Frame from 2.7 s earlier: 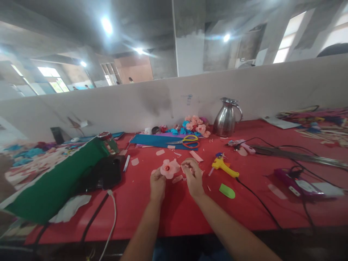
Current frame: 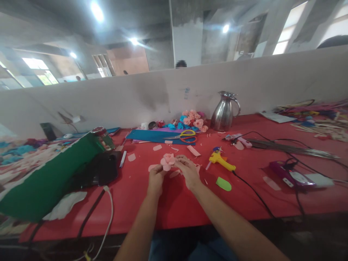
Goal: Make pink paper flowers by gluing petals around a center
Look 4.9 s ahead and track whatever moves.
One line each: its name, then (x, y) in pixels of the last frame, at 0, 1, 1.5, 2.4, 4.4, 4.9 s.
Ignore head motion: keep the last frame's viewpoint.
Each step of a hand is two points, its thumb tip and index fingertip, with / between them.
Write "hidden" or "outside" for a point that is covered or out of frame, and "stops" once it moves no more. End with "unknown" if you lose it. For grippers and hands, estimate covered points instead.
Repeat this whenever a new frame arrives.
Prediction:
pink paper flower: (167, 162) (166, 161) (168, 161) (167, 165) (161, 163) (155, 163)
left hand: (171, 168)/(170, 164) (170, 168)/(170, 163) (172, 168)/(172, 165) (168, 166)/(171, 163) (163, 169)/(162, 162) (161, 164)/(160, 160)
right hand: (175, 161)/(173, 163) (175, 159)/(174, 165) (177, 159)/(177, 163) (175, 163)/(178, 168) unknown

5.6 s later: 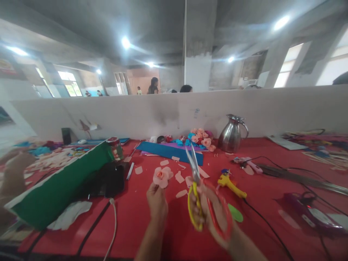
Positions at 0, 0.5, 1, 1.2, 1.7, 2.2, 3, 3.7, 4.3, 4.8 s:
pink paper flower: (161, 177) (169, 189) (170, 191) (170, 191) (171, 192) (170, 192) (167, 188) (165, 186) (162, 167) (169, 174)
yellow and red handled scissors: (201, 192) (197, 207) (193, 224) hidden hidden hidden (197, 228) (198, 231) (188, 156) (195, 157)
left hand: (167, 178)/(164, 173) (176, 191)/(169, 183) (177, 194)/(171, 186) (176, 196)/(170, 186) (178, 196)/(172, 187) (178, 195)/(171, 186) (175, 192)/(169, 183) (171, 192)/(169, 191) (168, 173)/(164, 173) (171, 179)/(170, 175)

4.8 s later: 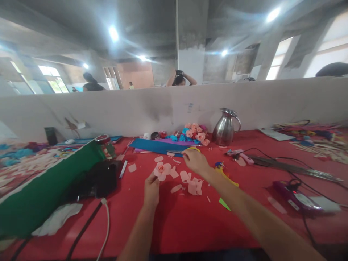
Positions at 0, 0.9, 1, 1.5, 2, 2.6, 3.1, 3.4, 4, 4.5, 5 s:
pink paper flower: (162, 171) (160, 169) (161, 169) (171, 170) (174, 176) (173, 172) (177, 179) (176, 180) (171, 177) (174, 179) (177, 181)
yellow glue gun: (224, 175) (223, 161) stops
left hand: (164, 176)/(163, 172) (164, 176)/(162, 170) (165, 176)/(162, 171) (174, 175)/(173, 175) (176, 181)/(175, 177) (175, 179)/(175, 178) (178, 183)/(179, 181) (175, 182)/(176, 182) (167, 183)/(169, 178) (179, 183)/(176, 180) (178, 183)/(179, 183)

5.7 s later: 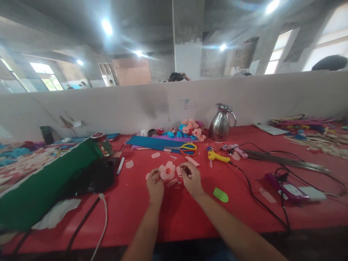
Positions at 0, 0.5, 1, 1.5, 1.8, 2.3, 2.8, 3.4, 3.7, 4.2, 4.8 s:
right hand: (182, 169)/(179, 169) (177, 177)/(174, 172) (175, 180)/(171, 174) (176, 181)/(170, 173) (176, 176)/(173, 172) (178, 172)/(177, 170) stops

